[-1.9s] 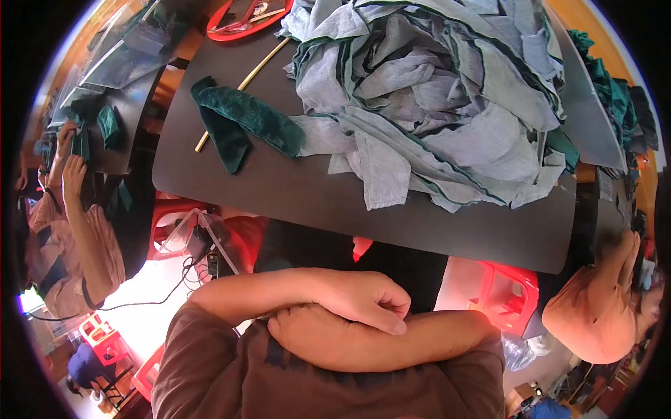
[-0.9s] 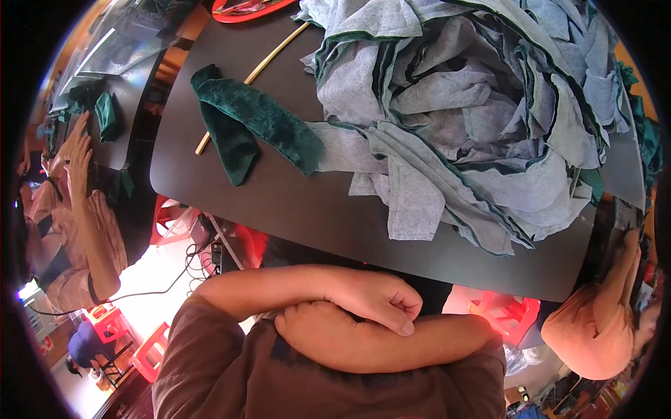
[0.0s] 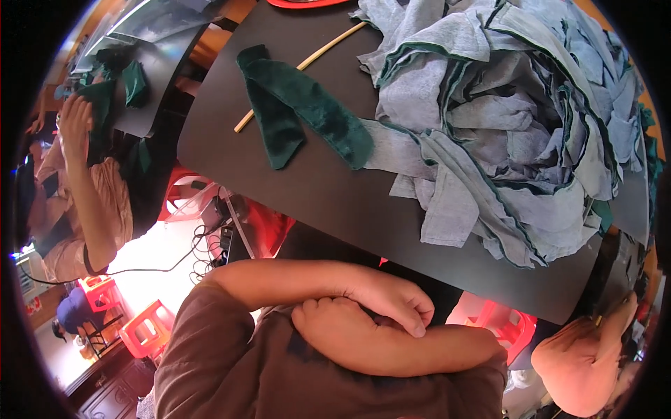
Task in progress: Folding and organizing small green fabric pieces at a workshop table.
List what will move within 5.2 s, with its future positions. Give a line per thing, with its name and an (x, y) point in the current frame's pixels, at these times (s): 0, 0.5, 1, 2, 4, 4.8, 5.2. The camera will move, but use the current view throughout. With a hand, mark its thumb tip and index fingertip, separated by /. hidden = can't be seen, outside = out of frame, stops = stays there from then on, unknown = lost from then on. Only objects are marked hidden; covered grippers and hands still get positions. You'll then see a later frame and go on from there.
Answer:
grey fabric strip with green velvet inner side: (451, 206) (451, 206) (462, 212) (396, 256) (415, 284) (409, 279) (402, 301)
left hand: (421, 339)/(421, 335) (400, 321)/(393, 321) (384, 304)/(382, 303) (394, 295)/(405, 262) (394, 297)/(391, 292) (393, 293)/(391, 286) (383, 286)/(389, 290)
right hand: (311, 326)/(314, 314) (337, 345)/(331, 331) (471, 259)/(481, 252) (401, 286)/(412, 274) (414, 301)/(430, 299) (404, 296)/(413, 290) (422, 303)/(417, 299)

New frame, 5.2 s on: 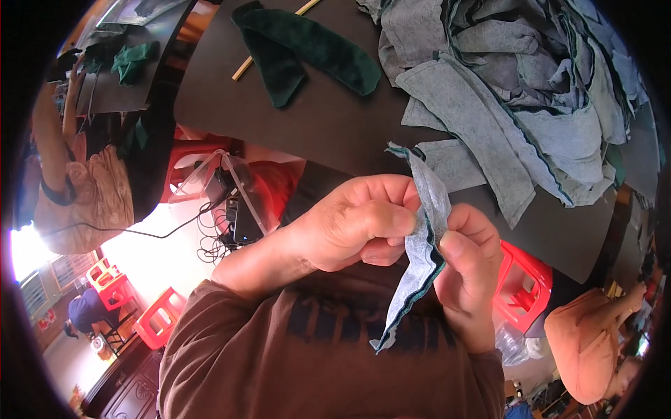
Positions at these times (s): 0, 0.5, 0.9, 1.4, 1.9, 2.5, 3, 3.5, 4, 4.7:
grey fabric strip with green velvet inner side: (428, 233) (431, 222) (435, 203) (462, 200) (460, 185) (454, 223) (445, 210) (448, 199) (457, 217) (498, 243)
left hand: (404, 219)/(410, 225) (421, 235)/(414, 228) (404, 236)/(414, 227) (421, 250)/(450, 214) (366, 246)/(448, 173) (351, 307)/(450, 228) (386, 272)/(448, 210) (429, 308)/(458, 214) (423, 299)/(458, 214) (439, 303)/(477, 275)
right hand: (449, 238)/(442, 235) (455, 228)/(441, 224) (459, 223)/(447, 225) (447, 231)/(457, 225) (437, 235)/(452, 215) (410, 273)/(417, 267) (398, 272)/(396, 260) (416, 270)/(427, 258) (408, 269)/(419, 265) (507, 267)/(472, 220)

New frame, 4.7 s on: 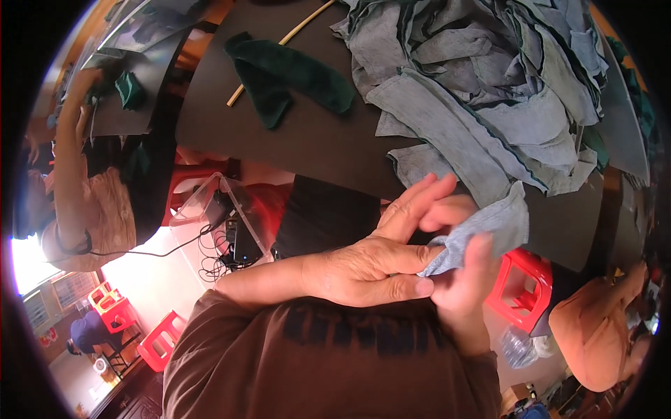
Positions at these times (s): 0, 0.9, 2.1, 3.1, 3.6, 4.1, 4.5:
grey fabric strip with green velvet inner side: (472, 233) (424, 229) (405, 219) (392, 265) (389, 248) (390, 255) (392, 255)
left hand: (423, 295)/(457, 266) (413, 268)/(442, 241) (419, 247)/(435, 227) (399, 302)/(403, 282) (393, 265)/(398, 247) (391, 263)/(408, 249) (390, 252)/(410, 230)
right hand: (481, 251)/(444, 214) (453, 236)/(416, 188) (418, 251)/(421, 202) (413, 269)/(418, 245) (412, 269)/(417, 247) (415, 267)/(422, 247) (400, 278)/(417, 270)

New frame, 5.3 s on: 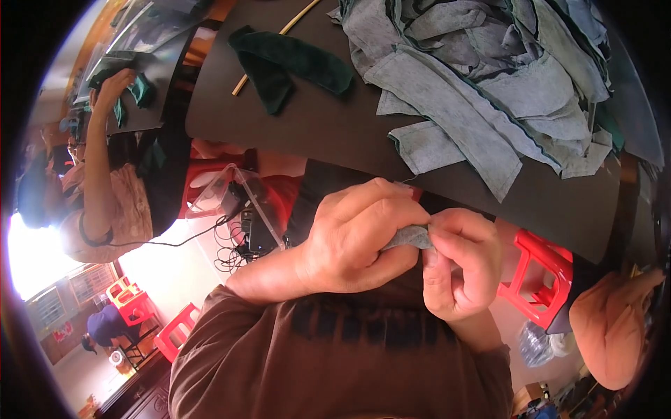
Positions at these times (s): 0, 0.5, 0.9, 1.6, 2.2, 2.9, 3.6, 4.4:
grey fabric strip with green velvet inner side: (412, 238) (414, 216) (414, 218) (437, 266) (408, 262) (440, 213) (433, 220) (442, 237)
left hand: (403, 232)/(416, 212) (411, 221)/(417, 198) (414, 230)/(425, 208) (417, 278)/(431, 254) (415, 235)/(426, 223) (404, 199)/(409, 202) (419, 240)/(417, 201) (407, 237)/(423, 225)
right hand: (427, 245)/(434, 228) (426, 227)/(436, 217) (431, 228)/(440, 219) (440, 246)/(468, 231) (435, 244)/(453, 228) (469, 214)/(466, 196) (451, 214)/(446, 222) (470, 214)/(448, 222)

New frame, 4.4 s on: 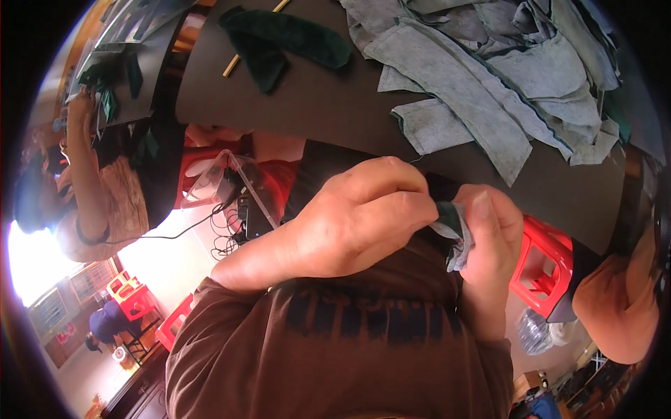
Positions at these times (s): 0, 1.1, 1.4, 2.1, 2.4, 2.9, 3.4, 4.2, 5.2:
grey fabric strip with green velvet inner side: (451, 223) (488, 190) (479, 167) (472, 195) (456, 199) (456, 203) (449, 202) (439, 236) (424, 244)
left hand: (413, 222)/(430, 209) (417, 239)/(467, 211) (417, 244)/(470, 186) (445, 221)/(462, 211) (437, 223)/(466, 205) (435, 192)/(462, 176) (444, 214)/(464, 199) (436, 256)/(454, 241) (427, 261)/(439, 248)
right hand: (481, 198)/(457, 207) (498, 218)/(465, 171) (450, 211)/(453, 183) (478, 244)/(480, 181) (470, 199)/(459, 172) (434, 207)/(436, 177) (455, 219)/(451, 165) (407, 248)/(404, 184) (443, 238)/(444, 211)

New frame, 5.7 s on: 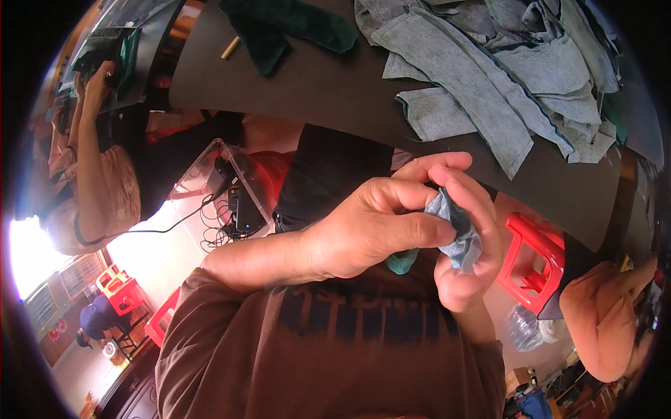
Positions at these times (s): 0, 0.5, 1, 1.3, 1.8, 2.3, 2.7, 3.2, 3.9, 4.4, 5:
grey fabric strip with green velvet inner side: (451, 222) (455, 226) (439, 207) (426, 210) (429, 238) (419, 218) (422, 206) (438, 226) (439, 228) (449, 228) (435, 186)
left hand: (442, 239)/(468, 228) (443, 247)/(475, 240) (447, 231)/(470, 222) (431, 255)/(449, 225) (423, 273)/(437, 249) (412, 230)/(427, 213) (401, 205)/(424, 189) (422, 217)/(427, 204) (413, 234)/(428, 211) (422, 249)/(433, 220) (426, 179)/(417, 172)
right hand: (435, 275)/(455, 185) (465, 237)/(441, 192) (414, 226)/(425, 169) (449, 253)/(447, 196) (433, 238)/(441, 214) (430, 226)/(440, 208) (427, 219)/(441, 209) (439, 238)/(456, 216) (442, 232)/(456, 207) (462, 236)/(466, 205) (413, 228)/(439, 180)

